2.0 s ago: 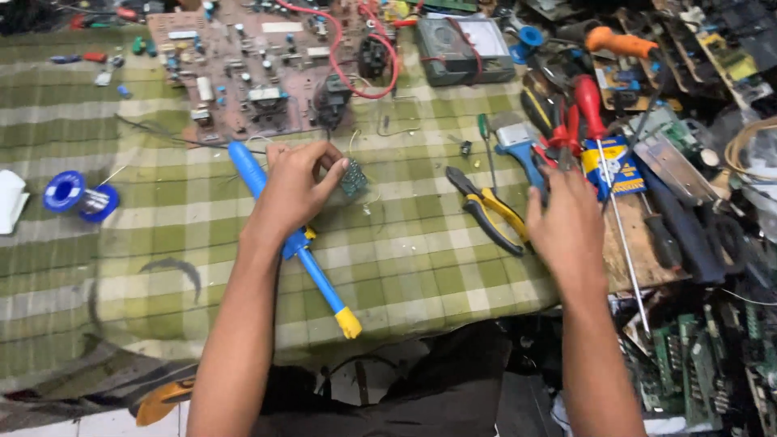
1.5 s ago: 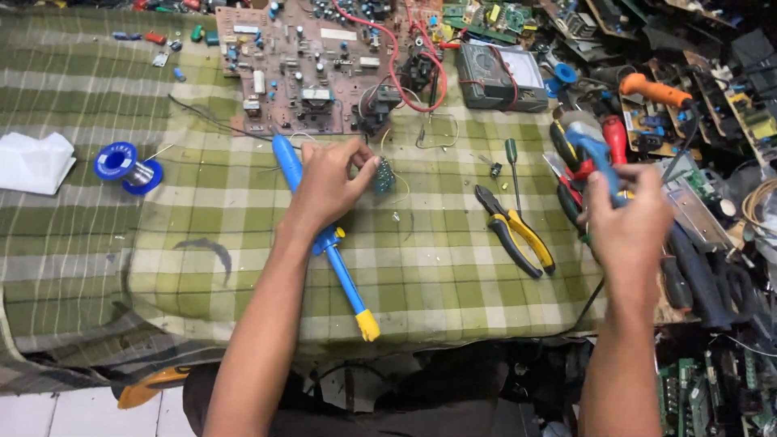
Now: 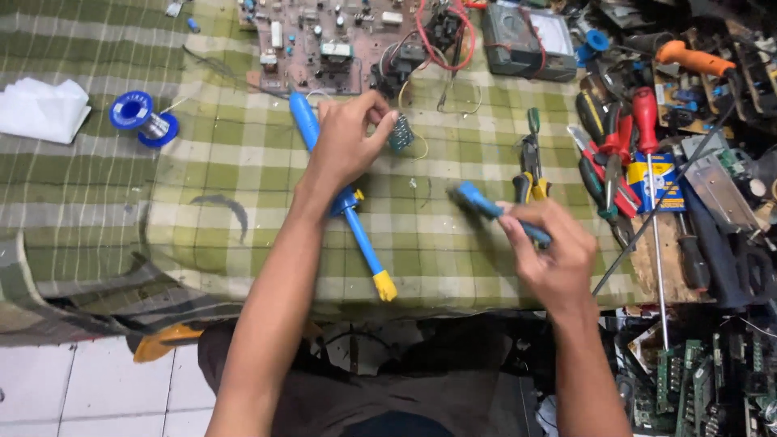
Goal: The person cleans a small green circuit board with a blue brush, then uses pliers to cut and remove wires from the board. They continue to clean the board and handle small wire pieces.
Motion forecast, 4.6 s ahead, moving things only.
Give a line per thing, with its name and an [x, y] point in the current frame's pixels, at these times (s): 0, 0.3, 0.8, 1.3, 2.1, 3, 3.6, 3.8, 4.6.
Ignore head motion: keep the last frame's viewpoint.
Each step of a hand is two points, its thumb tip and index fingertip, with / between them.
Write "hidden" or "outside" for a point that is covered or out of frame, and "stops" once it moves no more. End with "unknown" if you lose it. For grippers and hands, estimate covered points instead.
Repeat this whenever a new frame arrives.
blue-handled brush: [488, 208] [490, 207] [459, 217] [487, 236] [442, 296] [491, 172] [456, 177] [466, 212] [492, 296]
right hand: [504, 218]/[505, 222] [509, 214]/[511, 219] [473, 236]/[474, 227] [506, 265]/[509, 251] [453, 324]/[456, 311] [500, 172]/[505, 170] [493, 191]/[468, 186] [486, 221]/[483, 223] [506, 325]/[512, 311]

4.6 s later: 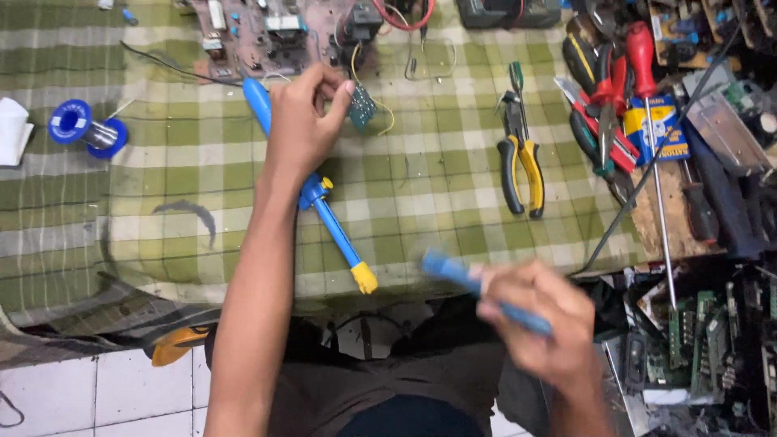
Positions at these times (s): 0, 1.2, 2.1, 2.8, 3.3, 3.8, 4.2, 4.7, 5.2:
blue-handled brush: [467, 279] [487, 142] [462, 289] [449, 314] [442, 211] [382, 90] [385, 84] [389, 98] [368, 101]
small green circuit board: [361, 107] [358, 111] [346, 110] [343, 117] [344, 129] [347, 141] [344, 134] [308, 94] [291, 90]
left hand: [350, 84]/[343, 96] [350, 90]/[346, 101] [342, 90]/[337, 99] [336, 94]/[327, 107] [338, 109]/[331, 114] [337, 123]/[329, 127] [335, 115]/[325, 121] [292, 82]/[286, 88] [264, 72]/[264, 80]
right hand: [482, 311]/[487, 295] [508, 135]/[513, 135] [506, 273]/[510, 285] [484, 319]/[480, 325] [470, 205]/[472, 208] [395, 109]/[386, 94] [397, 92]/[390, 85] [396, 98]/[395, 93] [376, 118]/[374, 104]

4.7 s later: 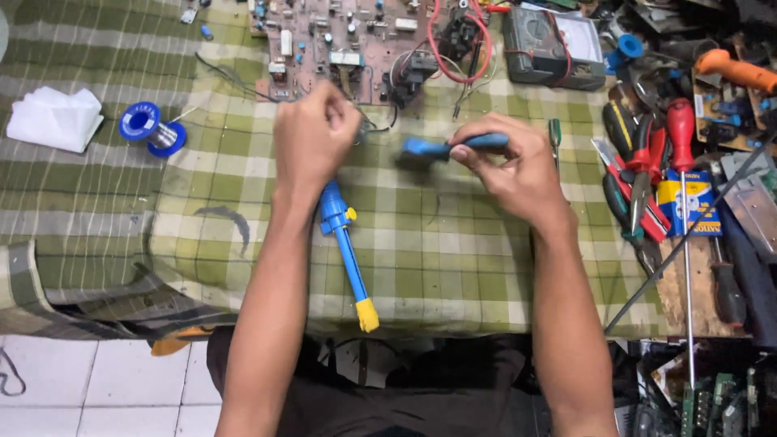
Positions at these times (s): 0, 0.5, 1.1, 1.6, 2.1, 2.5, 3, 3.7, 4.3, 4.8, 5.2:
blue-handled brush: [442, 148] [421, 148] [404, 178] [398, 217] [408, 246] [408, 301] [415, 319] [486, 325] [444, 285] [450, 276] [464, 271]
small green circuit board: [361, 129] [345, 122] [347, 125] [353, 132] [360, 132] [368, 141] [368, 145] [382, 182] [378, 179] [377, 173] [377, 173]
left hand: [348, 116]/[342, 120] [325, 104]/[323, 112] [330, 105]/[327, 112] [336, 110]/[333, 117] [345, 113]/[338, 122] [354, 121]/[348, 133] [354, 130]/[351, 140] [374, 161]/[368, 170] [382, 155]/[363, 155] [375, 141]/[360, 134] [369, 139]/[359, 133]
right hand: [448, 149]/[448, 145] [426, 164]/[426, 152] [410, 195]/[410, 184] [403, 230]/[411, 224] [424, 267]/[412, 255] [408, 328]/[414, 315] [433, 343]/[431, 332] [524, 331]/[522, 334] [472, 268]/[476, 275] [487, 258]/[492, 265] [501, 257]/[502, 265]

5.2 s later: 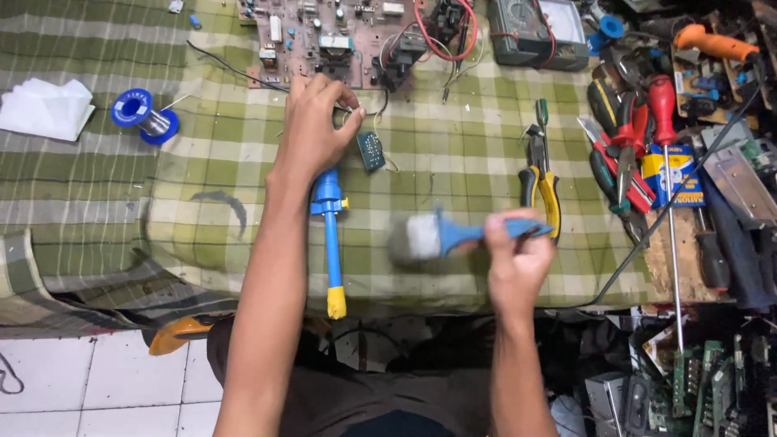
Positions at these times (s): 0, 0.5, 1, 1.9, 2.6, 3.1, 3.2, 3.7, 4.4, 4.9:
blue-handled brush: [459, 234] [459, 238] [538, 179] [519, 88] [489, 135] [548, 99] [534, 110] [491, 138] [465, 163] [440, 183]
right hand: [493, 218]/[495, 226] [476, 223]/[482, 228] [566, 183]/[557, 180] [541, 78]/[541, 81] [503, 115]/[504, 123] [577, 83]/[571, 95] [558, 93]/[552, 105] [510, 111]/[510, 121] [484, 134]/[483, 144] [455, 154]/[456, 166]

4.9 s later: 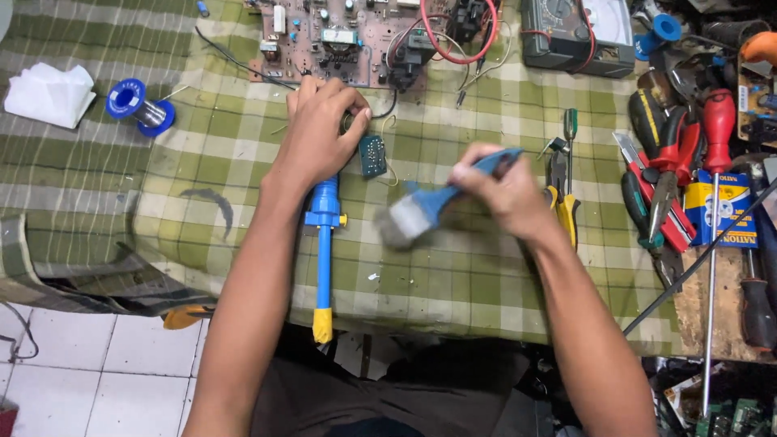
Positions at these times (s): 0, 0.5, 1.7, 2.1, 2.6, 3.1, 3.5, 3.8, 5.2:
blue-handled brush: [435, 202] [425, 253] [494, 289] [569, 355] [412, 360] [446, 297] [419, 310] [420, 299] [494, 255]
left hand: [369, 111]/[364, 113] [365, 113]/[361, 113] [359, 114]/[357, 115] [359, 114]/[357, 113] [359, 115]/[357, 117] [358, 117]/[355, 117] [358, 118]/[355, 115] [356, 118]/[355, 77] [242, 341]/[234, 333]
right hand: [453, 172]/[455, 184] [425, 230]/[434, 237] [502, 280]/[500, 293] [598, 370]/[596, 374] [417, 386]/[411, 380] [454, 318]/[445, 316] [424, 319]/[421, 324] [429, 308]/[430, 317] unknown

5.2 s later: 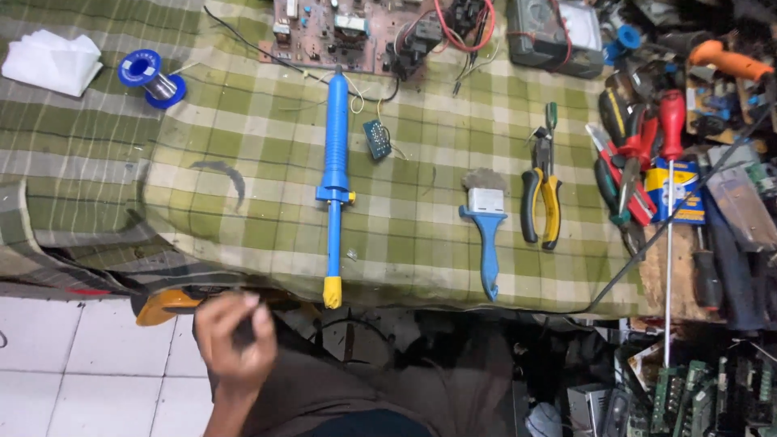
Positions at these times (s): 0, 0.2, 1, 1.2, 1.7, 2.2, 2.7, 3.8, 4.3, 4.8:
small green circuit board: [378, 140] [378, 140] [378, 140] [378, 140] [378, 140] [384, 146] [416, 193] [400, 183] [417, 194] [411, 205]
left hand: [260, 304]/[253, 296] [256, 364]/[224, 369] [244, 385]/[232, 383] [306, 344]/[288, 329] [398, 206]/[373, 170] [378, 172]/[363, 137] [406, 213]/[389, 182] [398, 198]/[373, 150] [411, 207]/[391, 160] [405, 223]/[395, 176]

